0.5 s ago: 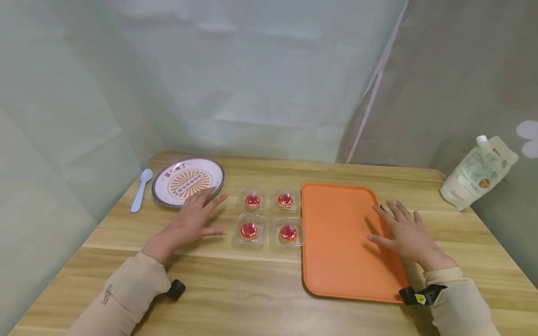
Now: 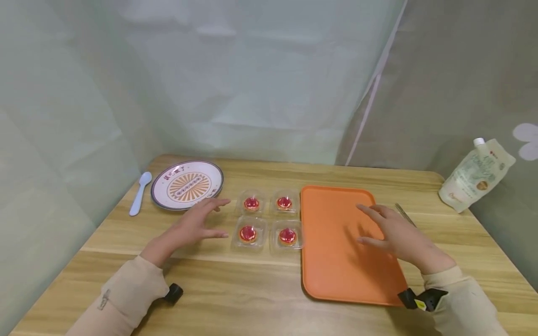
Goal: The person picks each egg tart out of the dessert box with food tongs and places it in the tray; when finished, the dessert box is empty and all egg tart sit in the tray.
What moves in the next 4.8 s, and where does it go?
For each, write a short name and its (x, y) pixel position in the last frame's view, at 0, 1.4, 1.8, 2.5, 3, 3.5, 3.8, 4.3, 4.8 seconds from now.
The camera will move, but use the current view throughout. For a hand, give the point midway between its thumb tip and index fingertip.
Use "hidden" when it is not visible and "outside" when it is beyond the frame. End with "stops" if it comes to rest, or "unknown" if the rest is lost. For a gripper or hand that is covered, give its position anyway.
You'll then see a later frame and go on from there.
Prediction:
left hand: (219, 219) (229, 233) (230, 233) (230, 234) (230, 233) (230, 233) (230, 230) (236, 229) (248, 240)
right hand: (349, 223) (264, 229) (244, 228) (233, 229) (233, 231) (230, 229) (228, 227) (239, 226) (251, 238)

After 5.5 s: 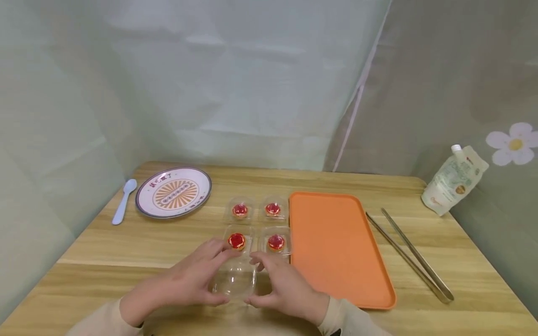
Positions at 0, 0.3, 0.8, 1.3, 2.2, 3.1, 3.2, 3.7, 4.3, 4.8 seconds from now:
left hand: (226, 278) (222, 285) (220, 284) (223, 276) (244, 238) (255, 243) (256, 244) (257, 243) (255, 234) (261, 238)
right hand: (236, 278) (234, 285) (232, 283) (237, 274) (264, 242) (257, 239) (257, 239) (258, 235) (273, 227) (281, 232)

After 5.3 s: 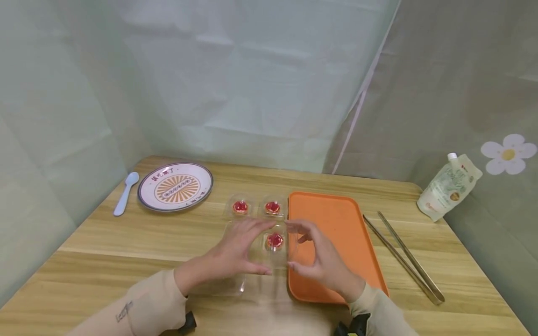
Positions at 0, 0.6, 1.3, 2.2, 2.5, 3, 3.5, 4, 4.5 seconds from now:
clear hinged dessert box: (272, 247) (272, 260) stops
left hand: (265, 247) (260, 270) (254, 279) (254, 274) (249, 261) (240, 234) (226, 201) (224, 197) (223, 204)
right hand: (279, 243) (278, 264) (272, 279) (276, 272) (278, 263) (274, 241) (264, 219) (250, 201) unknown

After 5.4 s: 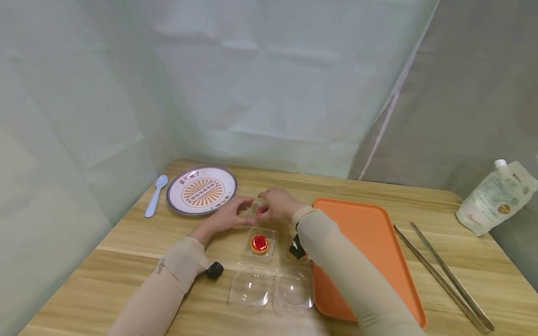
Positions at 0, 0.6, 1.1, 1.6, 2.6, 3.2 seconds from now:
right hand: (246, 209) (250, 199) (258, 185) (265, 180) (271, 189) (269, 191)

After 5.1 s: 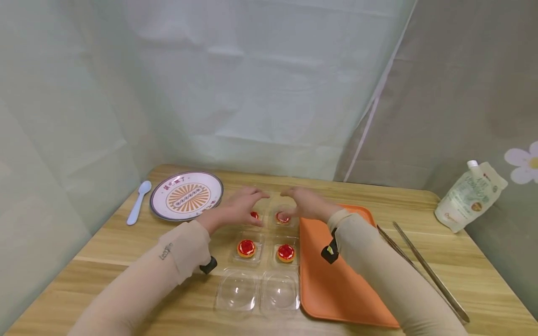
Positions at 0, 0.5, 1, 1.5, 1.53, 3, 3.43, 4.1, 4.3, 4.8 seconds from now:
left hand: (258, 211) (268, 217) stops
right hand: (270, 205) (272, 213) (269, 215) (269, 214) (269, 213) (286, 201) (289, 195) (289, 189) (288, 189) (285, 191)

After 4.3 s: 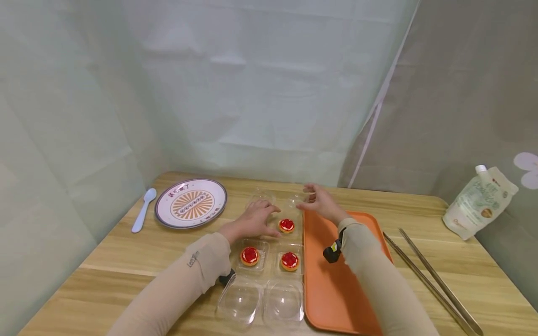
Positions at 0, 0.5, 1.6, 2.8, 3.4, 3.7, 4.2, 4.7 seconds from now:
left hand: (272, 224) (271, 224) (272, 224) (271, 215) (269, 220) (270, 233) (271, 246) (273, 255)
right hand: (291, 195) (289, 197) (288, 201) (295, 198) (299, 205) (307, 215) (323, 235) (348, 251)

